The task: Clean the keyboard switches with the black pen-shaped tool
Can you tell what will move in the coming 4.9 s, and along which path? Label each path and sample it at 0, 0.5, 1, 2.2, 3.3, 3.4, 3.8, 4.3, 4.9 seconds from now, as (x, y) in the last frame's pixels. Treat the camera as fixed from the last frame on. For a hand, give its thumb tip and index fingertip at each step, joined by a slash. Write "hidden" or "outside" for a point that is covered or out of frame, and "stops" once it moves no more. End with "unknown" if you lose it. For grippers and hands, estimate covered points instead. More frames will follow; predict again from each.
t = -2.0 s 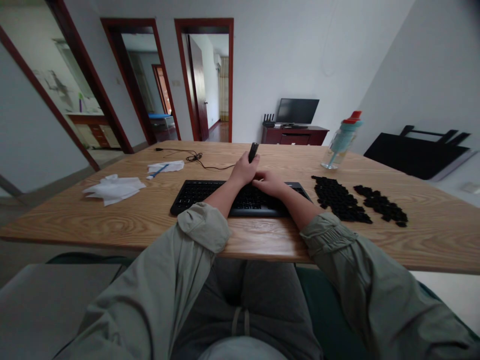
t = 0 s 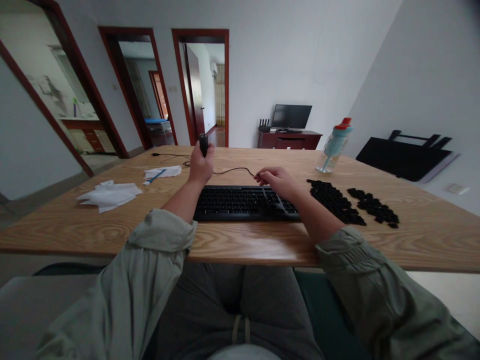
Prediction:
black pen-shaped tool: (203, 145) (211, 150) (214, 151) (254, 169) (257, 170) (258, 170) (259, 171) (257, 170) (256, 177)
black keycap: (257, 178) (376, 189) (401, 222) hidden hidden hidden hidden hidden hidden
left hand: (213, 143)/(214, 146) (220, 148)/(217, 154) (223, 151)/(218, 156) (240, 182)/(241, 179) (241, 186)/(241, 181) (241, 185)/(240, 182) (237, 186)/(237, 184) (235, 187)/(238, 187) (236, 190)/(238, 191)
right hand: (261, 174)/(257, 182) (368, 189)/(375, 189) (396, 204)/(408, 216) (257, 157)/(260, 164) (249, 165)/(251, 173) (250, 164)/(253, 172) (249, 165)/(256, 179) (249, 164)/(254, 178) (246, 175)/(250, 179)

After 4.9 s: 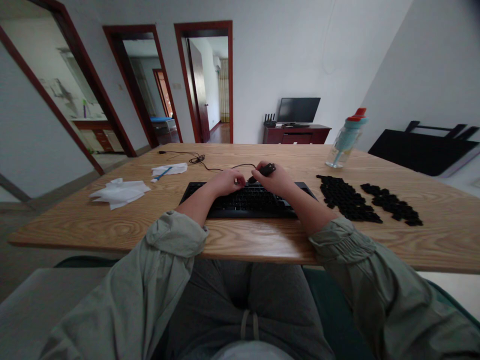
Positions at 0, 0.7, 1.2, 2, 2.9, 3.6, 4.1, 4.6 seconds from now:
black pen-shaped tool: (263, 173) (265, 170) (266, 167) (258, 163) (252, 161) (253, 156) (252, 152) (240, 149)
left hand: (242, 187)/(245, 188) (244, 187)/(243, 183) (244, 185)/(246, 184) (252, 167)/(253, 157) (258, 164)/(255, 160) (261, 158)/(253, 157) (264, 148)/(257, 154) unknown
right hand: (253, 171)/(256, 175) (254, 176)/(256, 177) (254, 173)/(256, 172) (244, 178)/(240, 172) (250, 185)/(249, 186) (249, 182)/(249, 184) (252, 187)/(247, 186) (244, 187)/(244, 186)

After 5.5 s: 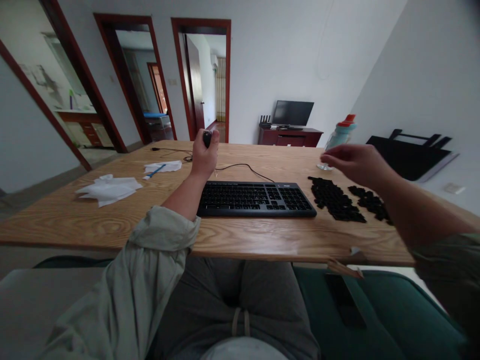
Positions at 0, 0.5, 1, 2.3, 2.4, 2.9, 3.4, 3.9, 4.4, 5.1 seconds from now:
black pen-shaped tool: (207, 139) (213, 142) (212, 142) (221, 153) (222, 154) (233, 156) (253, 160) (254, 161) (251, 167) (252, 168)
black keycap: (323, 159) (403, 225) (407, 223) (396, 223) stops
left hand: (219, 130)/(217, 139) (226, 133)/(221, 144) (224, 133)/(219, 145) (217, 136)/(220, 136) (216, 134)/(221, 136) (235, 145)/(235, 141) (239, 177)/(240, 171) (240, 181)/(239, 179) (238, 183)/(237, 182) (236, 185)/(239, 184)
right hand: (320, 160)/(321, 161) (402, 224)/(406, 227) (405, 221)/(406, 224) (230, 179)/(229, 181) (229, 180)/(227, 183) (232, 174)/(229, 175) (246, 167)/(244, 167) (251, 169)/(247, 170) (245, 171)/(244, 170) (245, 168)/(247, 173)

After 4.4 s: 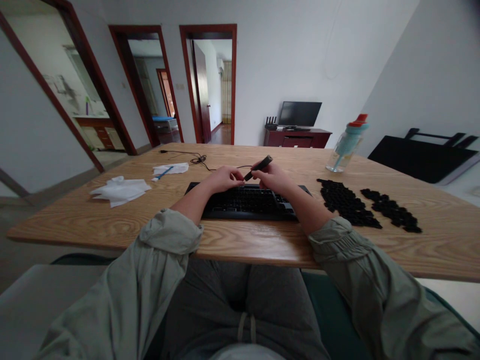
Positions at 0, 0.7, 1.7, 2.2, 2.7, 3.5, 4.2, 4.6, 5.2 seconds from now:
black pen-shaped tool: (258, 168) (259, 169) (259, 169) (259, 169) (257, 170) (257, 165) (251, 163) (249, 161) (256, 163)
right hand: (252, 173)/(251, 172) (252, 170)/(253, 174) (250, 171)/(253, 177) (252, 172)/(252, 174) (250, 178)/(249, 176) (245, 170)/(247, 172) (243, 168)/(245, 172) (239, 170)/(242, 170) (247, 169)/(250, 169)

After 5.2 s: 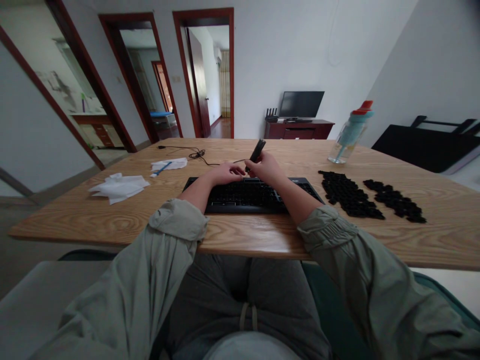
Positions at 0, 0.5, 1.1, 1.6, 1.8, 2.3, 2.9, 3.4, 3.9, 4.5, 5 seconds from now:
black pen-shaped tool: (255, 156) (255, 157) (257, 158) (256, 157) (257, 157) (258, 158) (265, 155) (317, 132) (266, 167) (299, 148) (460, 191)
left hand: (241, 180)/(245, 177) (241, 185)/(243, 181) (239, 185)/(242, 181) (239, 184)/(241, 181) (240, 184)/(242, 181) (242, 185)/(243, 182) (242, 183)/(241, 182) (238, 180)/(239, 180) (238, 180)/(239, 180) (239, 179)/(238, 179) (228, 172)/(226, 171)
right hand: (246, 163)/(249, 163) (243, 163)/(246, 164) (243, 165)/(242, 169) (243, 162)/(245, 173) (243, 162)/(244, 172) (245, 161)/(245, 173) (251, 157)/(249, 167) (294, 139)/(290, 142) (267, 176)/(268, 175) (299, 160)/(297, 158) (447, 212)/(450, 205)

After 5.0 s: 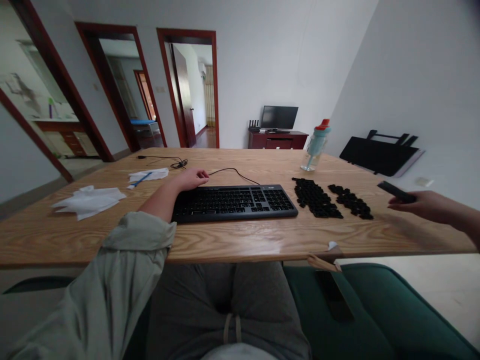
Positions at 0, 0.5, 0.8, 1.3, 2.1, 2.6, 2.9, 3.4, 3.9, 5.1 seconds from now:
black pen-shaped tool: (397, 192) (389, 188) (384, 186) (296, 134) (246, 165) (244, 168) (244, 168) (252, 166) (247, 167) (238, 173)
left hand: (209, 181)/(209, 180) (185, 184)/(184, 183) (190, 185)/(188, 185) (191, 181)/(193, 185) (232, 188)/(231, 179) (226, 183)/(225, 184) (226, 188)/(226, 180) (226, 187)/(231, 173) (225, 182)/(226, 176) (214, 177)/(216, 167)

